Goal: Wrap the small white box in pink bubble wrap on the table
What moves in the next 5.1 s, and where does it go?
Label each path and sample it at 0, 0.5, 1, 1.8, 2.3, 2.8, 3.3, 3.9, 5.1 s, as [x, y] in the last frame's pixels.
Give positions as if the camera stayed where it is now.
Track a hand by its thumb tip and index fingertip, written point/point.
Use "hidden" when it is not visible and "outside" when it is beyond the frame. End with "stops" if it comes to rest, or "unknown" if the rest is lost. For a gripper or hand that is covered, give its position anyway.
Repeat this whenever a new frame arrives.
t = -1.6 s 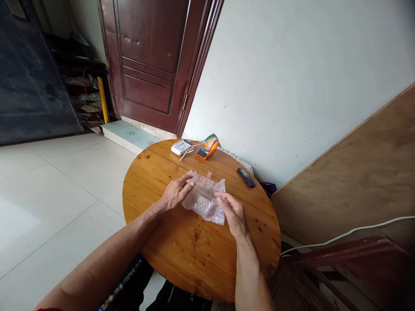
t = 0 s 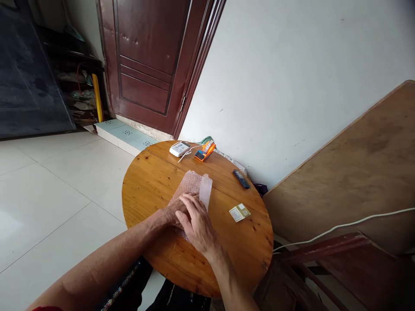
pink bubble wrap sheet: [193, 192] [199, 204] [198, 207] [192, 204] [191, 205] [191, 206] [200, 209] [200, 209] [207, 198]
small white box: [239, 213] [239, 213] [239, 213] [239, 213] [237, 212] [215, 195] [201, 201] [200, 201] hidden
left hand: [202, 220]/[206, 201] [201, 235]/[208, 209] [192, 204]/[191, 192] [220, 242]/[219, 213] unknown
right hand: [182, 207]/[179, 195] [215, 209]/[212, 203] [211, 209]/[212, 199] [221, 210]/[216, 198] [234, 211]/[238, 206] [214, 196]/[214, 191] [199, 208]/[202, 193] [199, 208]/[201, 196] [220, 203]/[214, 191]

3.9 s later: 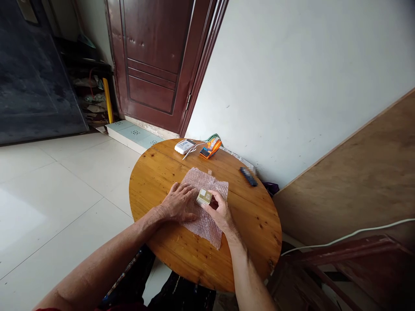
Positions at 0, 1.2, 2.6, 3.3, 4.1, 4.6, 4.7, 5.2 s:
pink bubble wrap sheet: [204, 206] [211, 195] [207, 193] [207, 191] [203, 187] [212, 189] [211, 193] [213, 197]
left hand: [196, 219]/[199, 190] [197, 185]/[199, 187] [196, 193]/[198, 193] [197, 188]/[195, 187] [185, 193]/[186, 195] [200, 204]/[202, 206] [199, 203]/[200, 208] [200, 204]/[202, 204]
right hand: [203, 204]/[205, 193] [223, 199]/[218, 188] [214, 200]/[214, 198] [202, 203]/[196, 198] [197, 203]/[196, 197] [206, 205]/[203, 187] [215, 204]/[212, 190] [217, 202]/[227, 197]

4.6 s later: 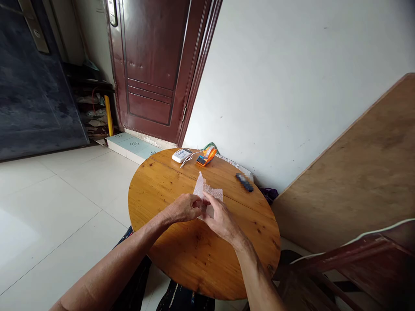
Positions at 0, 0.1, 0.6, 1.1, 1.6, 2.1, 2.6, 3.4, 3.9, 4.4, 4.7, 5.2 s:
pink bubble wrap sheet: [207, 195] [207, 198] [210, 203] [209, 201] [203, 195] [201, 196] [203, 198] [203, 199] [203, 198] [203, 197] [205, 195] [203, 207]
left hand: [197, 211]/[199, 212] [196, 209]/[197, 214] [197, 210]/[199, 210] [198, 213]/[203, 212] [204, 213]/[205, 209] [203, 207]/[201, 203] [197, 210]/[203, 194] [197, 210]/[206, 191] [198, 209]/[208, 204] [198, 210]/[207, 203] [197, 208]/[205, 203] [200, 209]/[201, 191]
right hand: [203, 211]/[199, 194] [211, 209]/[208, 196] [214, 209]/[224, 203] [210, 208]/[217, 197] [208, 198]/[211, 195] [205, 206]/[205, 191] [210, 198]/[212, 190] [208, 197]/[208, 189] [213, 193]/[213, 188] [201, 187]/[204, 189] [205, 187]/[207, 188] [207, 209]/[204, 206]

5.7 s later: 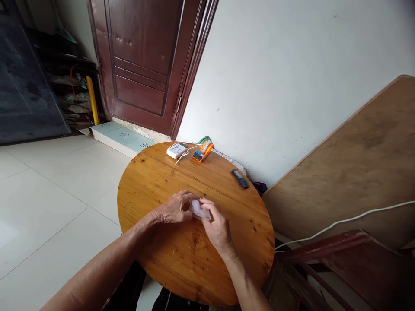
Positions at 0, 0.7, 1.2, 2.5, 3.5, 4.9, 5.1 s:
pink bubble wrap sheet: [200, 210] [197, 202] [197, 207] [197, 209] [195, 211] [195, 201] [196, 202]
left hand: [191, 213]/[201, 201] [194, 198]/[193, 186] [195, 199]/[195, 188] [194, 196]/[196, 192] [193, 197]/[195, 201] [193, 198]/[194, 189] [192, 198]/[194, 190]
right hand: [203, 211]/[200, 208] [204, 195]/[199, 195] [200, 193]/[197, 198] [203, 194]/[201, 199] [203, 203]/[197, 205] [200, 206]/[195, 199] [199, 207]/[194, 199]

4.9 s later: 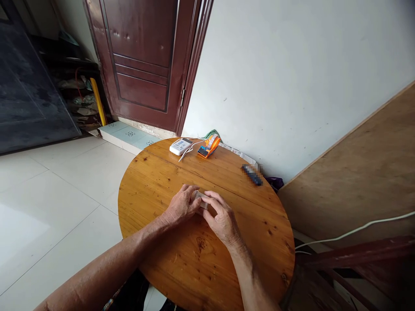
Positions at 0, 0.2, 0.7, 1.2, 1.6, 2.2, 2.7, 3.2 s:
left hand: [198, 198]/[199, 188] [197, 197]/[198, 189] [187, 189]/[190, 184] [198, 199]/[203, 191] [198, 200]/[201, 194] [197, 198]/[198, 194] [197, 197]/[198, 193] [197, 196]/[198, 188]
right hand: [206, 207]/[199, 199] [205, 208]/[199, 199] [215, 200]/[217, 192] [211, 191]/[210, 190] [205, 180]/[206, 173] [206, 199]/[197, 194] [207, 215]/[198, 200] [218, 210]/[212, 204]

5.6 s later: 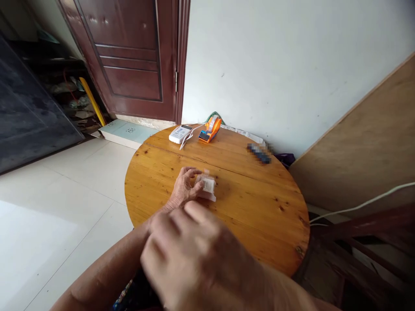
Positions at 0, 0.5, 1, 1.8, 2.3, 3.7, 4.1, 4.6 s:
pink bubble wrap sheet: [206, 187] [207, 187] [210, 189] [210, 187] [207, 189] [207, 188] [207, 189] [213, 194]
left hand: [203, 181]/[203, 174] [193, 182]/[198, 175] [203, 187]/[205, 182] [208, 193]/[207, 184] [211, 190]/[207, 179] [193, 180]/[194, 174] [195, 183]/[196, 175] [209, 180]/[207, 171]
right hand: [167, 291]/[159, 291] [229, 177]/[226, 181] [209, 168]/[211, 175] [211, 171]/[209, 173] [212, 187]/[206, 190] [218, 185]/[212, 174] [210, 176]/[209, 180] [231, 159]/[229, 162]

